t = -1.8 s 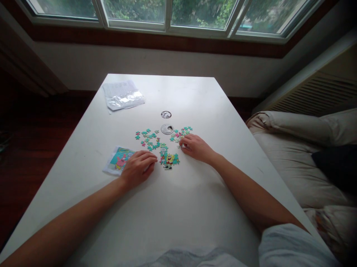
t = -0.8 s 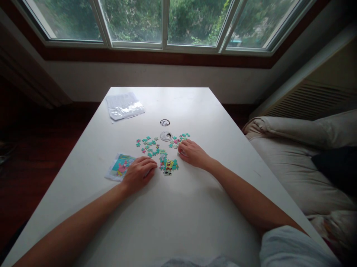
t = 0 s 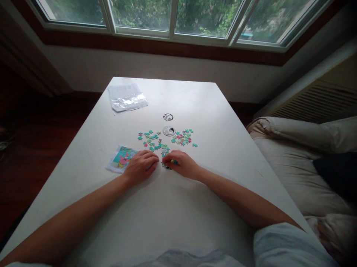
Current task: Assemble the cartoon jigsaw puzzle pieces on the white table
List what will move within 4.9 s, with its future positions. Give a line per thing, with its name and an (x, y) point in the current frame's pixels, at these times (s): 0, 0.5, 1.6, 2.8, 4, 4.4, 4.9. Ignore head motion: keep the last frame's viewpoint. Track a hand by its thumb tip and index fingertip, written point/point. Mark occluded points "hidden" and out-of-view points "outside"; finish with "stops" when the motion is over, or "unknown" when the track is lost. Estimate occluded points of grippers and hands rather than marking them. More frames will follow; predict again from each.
left hand: (156, 163)/(160, 163) (156, 163)/(160, 163) (161, 167)/(162, 165) (161, 173)/(166, 168) (162, 176)/(167, 172) (162, 180)/(170, 173) (162, 180)/(170, 172)
right hand: (167, 164)/(163, 164) (166, 161)/(163, 163) (167, 160)/(166, 157) (167, 160)/(166, 157) (173, 152)/(172, 155) (189, 136)/(187, 137) (191, 134)/(190, 137)

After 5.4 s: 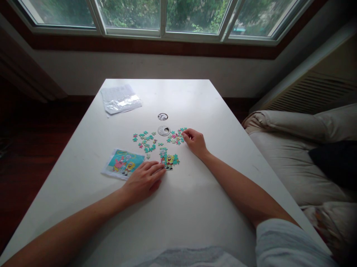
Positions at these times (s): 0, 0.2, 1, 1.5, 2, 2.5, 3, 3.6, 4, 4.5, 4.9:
pink puzzle piece: (173, 136) (173, 136) (173, 136) (173, 136) (172, 140) (172, 145) (169, 148) (169, 149) (170, 148) (172, 149) (172, 151)
left hand: (159, 180)/(167, 172) (159, 180)/(167, 172) (159, 180)/(167, 172) (161, 183)/(168, 177) (161, 183)/(168, 176) (160, 182)/(168, 177) (161, 182)/(168, 177) (160, 181)/(163, 180) stops
right hand: (184, 134)/(183, 137) (184, 134)/(183, 137) (183, 134)/(183, 137) (178, 139)/(176, 135) (175, 143)/(171, 140) (175, 144)/(172, 144) (172, 148)/(169, 147) (170, 151)/(168, 150) (173, 149)/(172, 148) (172, 150)/(172, 149) (175, 153)/(173, 151)

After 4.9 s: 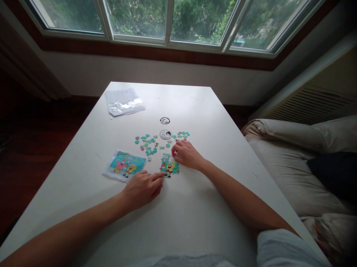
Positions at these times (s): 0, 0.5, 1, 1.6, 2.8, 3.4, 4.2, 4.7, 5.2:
left hand: (160, 184)/(162, 183) (159, 182)/(159, 182) (160, 183)/(159, 182) (160, 183)/(159, 182) (161, 187)/(162, 185) (152, 168)/(156, 163) (152, 168)/(155, 159) (156, 176)/(162, 171) (160, 187)/(165, 185)
right hand: (176, 156)/(174, 155) (174, 152)/(175, 151) (177, 149)/(174, 147) (175, 152)/(175, 150) (180, 152)/(179, 150) (179, 147)/(178, 146) (181, 144)/(179, 143) stops

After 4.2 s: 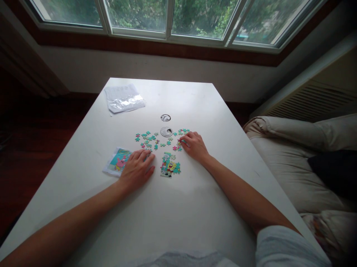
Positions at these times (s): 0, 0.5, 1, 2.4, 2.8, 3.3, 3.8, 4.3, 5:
pink puzzle piece: hidden (182, 142) (181, 141) (165, 161) stops
left hand: (153, 166)/(155, 157) (157, 173)/(163, 168) (161, 184)/(166, 183) (163, 190)/(170, 185) (164, 190)/(170, 184) (161, 182)/(168, 175) (161, 178)/(167, 165) stops
right hand: (182, 142)/(180, 141) (182, 141)/(182, 140) (182, 142)/(181, 140) (165, 161)/(164, 162) (165, 160)/(163, 161) (170, 156)/(166, 158) (168, 157)/(165, 159) stops

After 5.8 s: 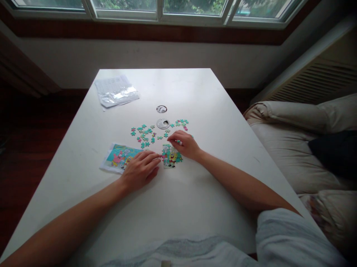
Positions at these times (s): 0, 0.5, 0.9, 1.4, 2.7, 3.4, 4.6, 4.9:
left hand: (157, 168)/(163, 162) (158, 172)/(165, 167) (158, 171)/(166, 163) (159, 170)/(166, 163) (156, 165)/(161, 160) (158, 172)/(165, 169) (149, 158)/(151, 154) (149, 158)/(151, 155)
right hand: (172, 141)/(168, 143) (190, 124)/(188, 124) (180, 136)/(179, 137) (171, 143)/(171, 140) (172, 142)/(171, 140) (173, 139)/(172, 139) (183, 134)/(181, 135) (179, 140)/(179, 138)

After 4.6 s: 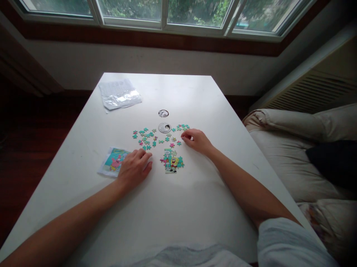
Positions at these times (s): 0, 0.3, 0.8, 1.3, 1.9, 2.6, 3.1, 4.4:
bright pink puzzle piece: hidden hidden hidden hidden hidden (187, 133) (187, 133) (159, 156)
left hand: (150, 162)/(152, 157) (150, 162)/(152, 158) (152, 164)/(155, 158) (153, 166)/(157, 160) (154, 167)/(157, 162) (153, 164)/(157, 161) (153, 164)/(157, 161) (154, 165)/(158, 163)
right hand: (184, 138)/(182, 140) (180, 145)/(180, 143) (180, 146)/(180, 144) (181, 146)/(178, 145) (180, 143)/(179, 141) (192, 132)/(189, 132) (187, 133)/(187, 133) (164, 158)/(159, 158)

